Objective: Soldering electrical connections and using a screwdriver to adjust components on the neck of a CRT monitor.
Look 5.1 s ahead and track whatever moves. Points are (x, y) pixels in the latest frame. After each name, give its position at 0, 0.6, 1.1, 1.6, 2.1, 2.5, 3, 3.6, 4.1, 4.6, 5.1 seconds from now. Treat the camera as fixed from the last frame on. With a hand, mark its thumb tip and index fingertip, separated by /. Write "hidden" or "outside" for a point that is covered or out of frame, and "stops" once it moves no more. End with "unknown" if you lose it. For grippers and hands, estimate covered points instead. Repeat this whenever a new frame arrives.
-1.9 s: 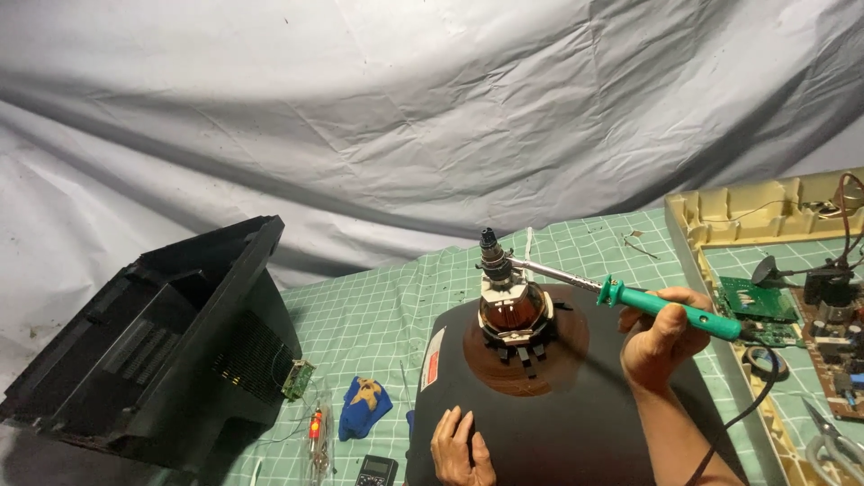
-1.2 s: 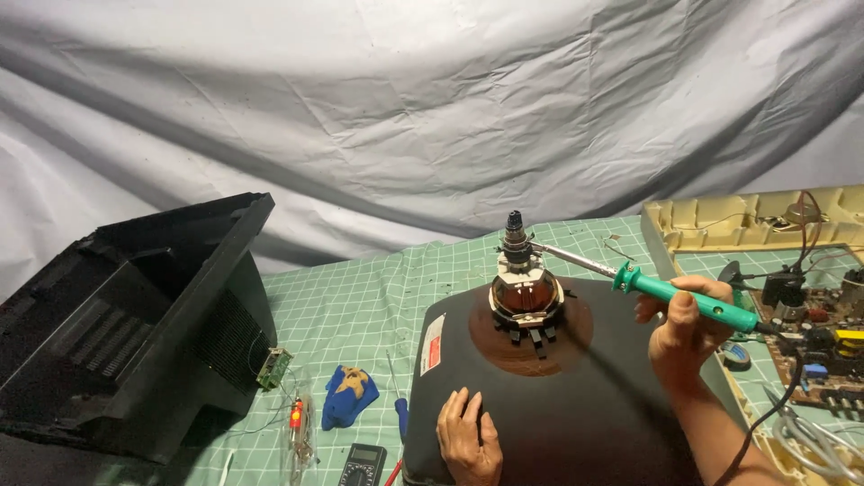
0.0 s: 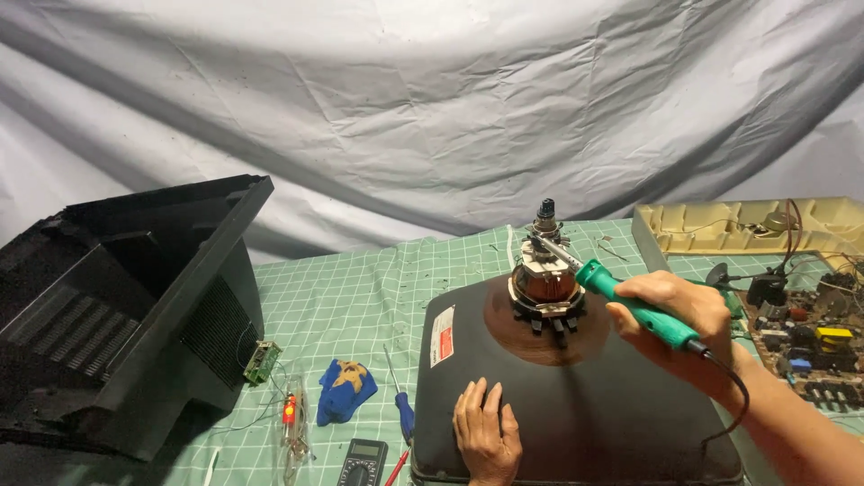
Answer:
green-handled soldering iron: (606, 285) (576, 275) (565, 264) (583, 258) (597, 273) (631, 287) (671, 233) (662, 227) (657, 221) (657, 221) (711, 249)
right hand: (612, 312)/(621, 291) (584, 299)/(585, 284) (574, 286)/(573, 264) (591, 282)/(595, 262) (609, 301)/(611, 275) (648, 323)/(646, 293) (693, 237)/(688, 225) (681, 226)/(673, 217) (677, 219)/(666, 214) (681, 215)/(665, 215) (744, 244)/(732, 237)

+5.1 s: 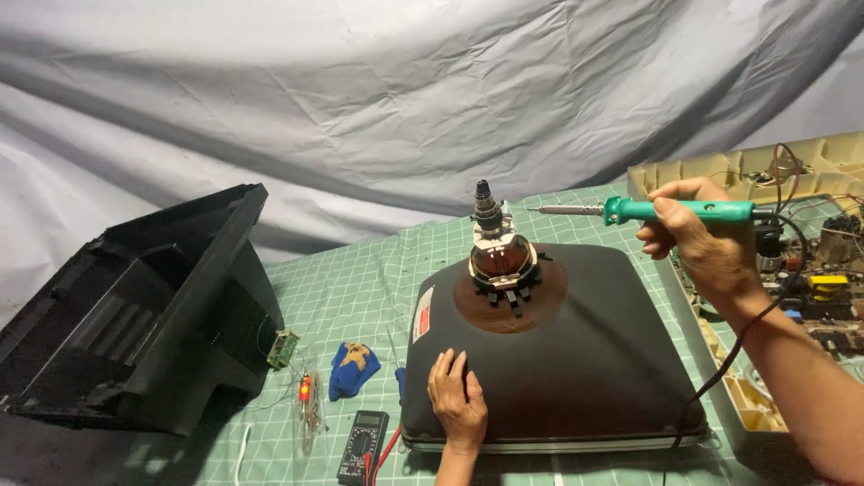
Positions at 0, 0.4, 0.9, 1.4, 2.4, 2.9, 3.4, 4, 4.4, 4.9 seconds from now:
green-handled soldering iron: (636, 211) (642, 217) (623, 213) (620, 215) (609, 207) (612, 210) (615, 209) (612, 210) (608, 207) (622, 213)
left hand: (472, 376)/(463, 355) (476, 316)/(458, 294) (514, 237)/(498, 220) (501, 236)/(495, 221) stops
right hand: (664, 202)/(656, 196) (671, 202)/(658, 206) (651, 194)/(635, 203) (650, 198)/(632, 206) (634, 184)/(625, 200) (632, 211)/(623, 193) (636, 195)/(630, 199) (636, 198)/(629, 202) (627, 189)/(628, 207) (646, 191)/(640, 207)

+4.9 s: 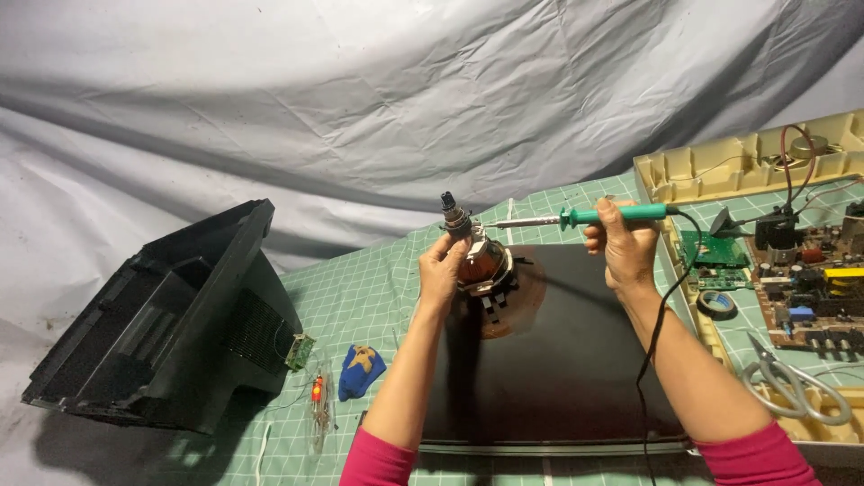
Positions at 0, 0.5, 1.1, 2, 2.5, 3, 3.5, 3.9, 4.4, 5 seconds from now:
green-handled soldering iron: (582, 217) (599, 255) (589, 282) (736, 465) outside outside outside outside outside outside
left hand: (467, 240)/(464, 227) (463, 239)/(455, 224) (457, 319)/(448, 296) outside outside outside outside outside outside outside
right hand: (604, 196)/(602, 211) (622, 241)/(620, 248) (607, 281)/(613, 277) outside outside outside outside outside outside outside

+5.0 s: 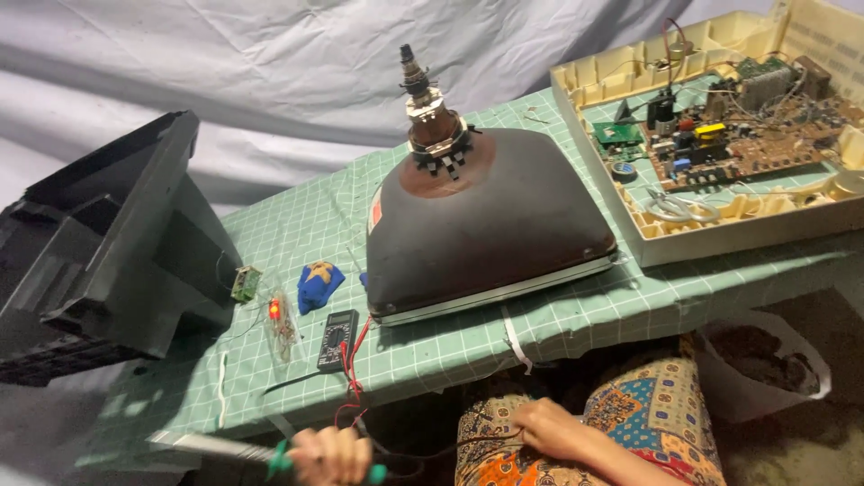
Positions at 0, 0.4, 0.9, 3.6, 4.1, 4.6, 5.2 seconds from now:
green-handled soldering iron: (288, 462) (336, 437) (454, 414) (257, 353) stops
blue and orange screwdriver: (363, 274) (363, 274) (363, 274) (350, 276) (325, 284) (303, 261) (533, 242)
left hand: (290, 454)/(315, 456) (356, 430)/(365, 418) (462, 415)/(464, 412) (374, 282)/(354, 284) (341, 288)/(335, 291) (330, 288)/(321, 266) (553, 282)/(532, 244)
right hand: (520, 431)/(530, 435) (523, 372)/(525, 383) (474, 398)/(470, 381) unknown

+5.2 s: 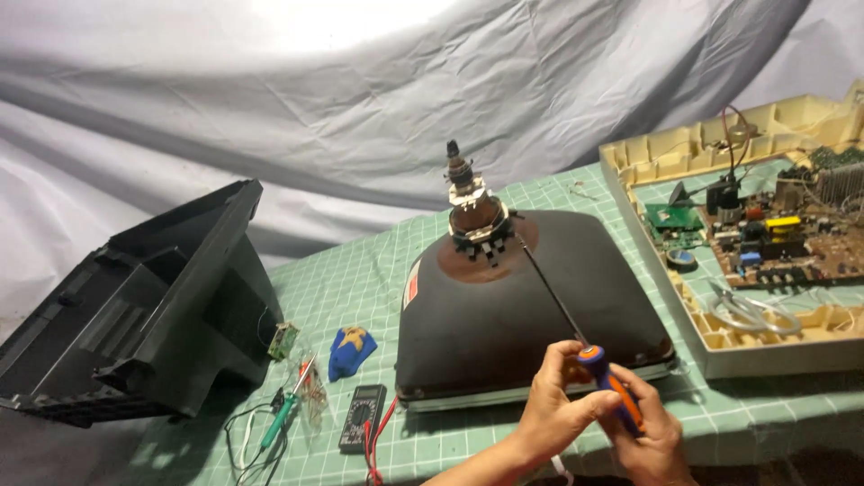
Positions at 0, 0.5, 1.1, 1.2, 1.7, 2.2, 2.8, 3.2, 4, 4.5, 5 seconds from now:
blue and orange screwdriver: (590, 354) (614, 197) (586, 182) (581, 179) (570, 179) (566, 178) (568, 173) (564, 161) (562, 165) (560, 154) (560, 153)
left hand: (612, 403)/(587, 350) (444, 206)/(427, 195) (467, 190)/(460, 183) (465, 194)/(460, 184) (453, 195)/(451, 184) stops
right hand: (601, 417)/(617, 373) (641, 233)/(648, 209) (631, 186)/(642, 171) (628, 181)/(639, 166) (617, 180)/(628, 166) (614, 178)/(624, 163) (609, 185)/(609, 162) (607, 166)/(608, 141) (611, 163)/(609, 143) (607, 139)/(609, 138) (610, 143)/(610, 133)

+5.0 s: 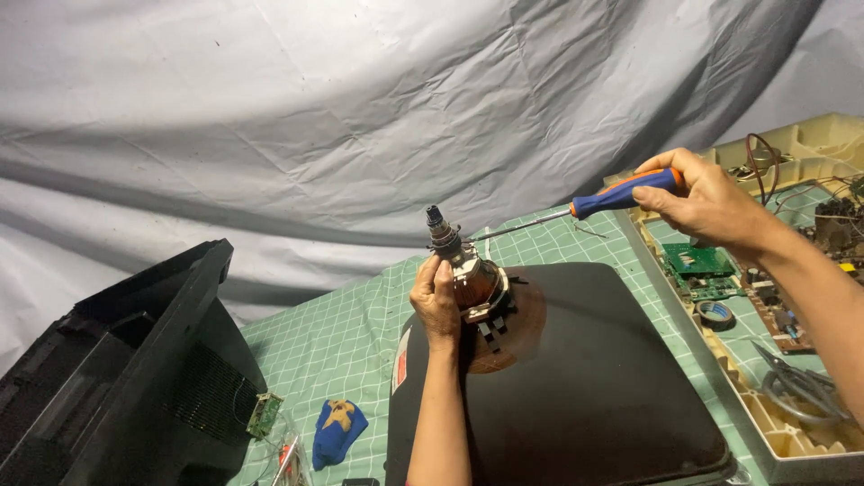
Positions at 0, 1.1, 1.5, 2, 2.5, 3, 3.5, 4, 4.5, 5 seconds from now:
right hand: (639, 198)/(636, 181) (642, 201)/(635, 176) (634, 171)/(656, 210) (648, 203)/(636, 180) (653, 198)/(646, 181) (638, 175)/(658, 212) (638, 181)/(642, 185) (640, 177)/(632, 179) (640, 169)/(664, 211) (633, 171)/(652, 193)

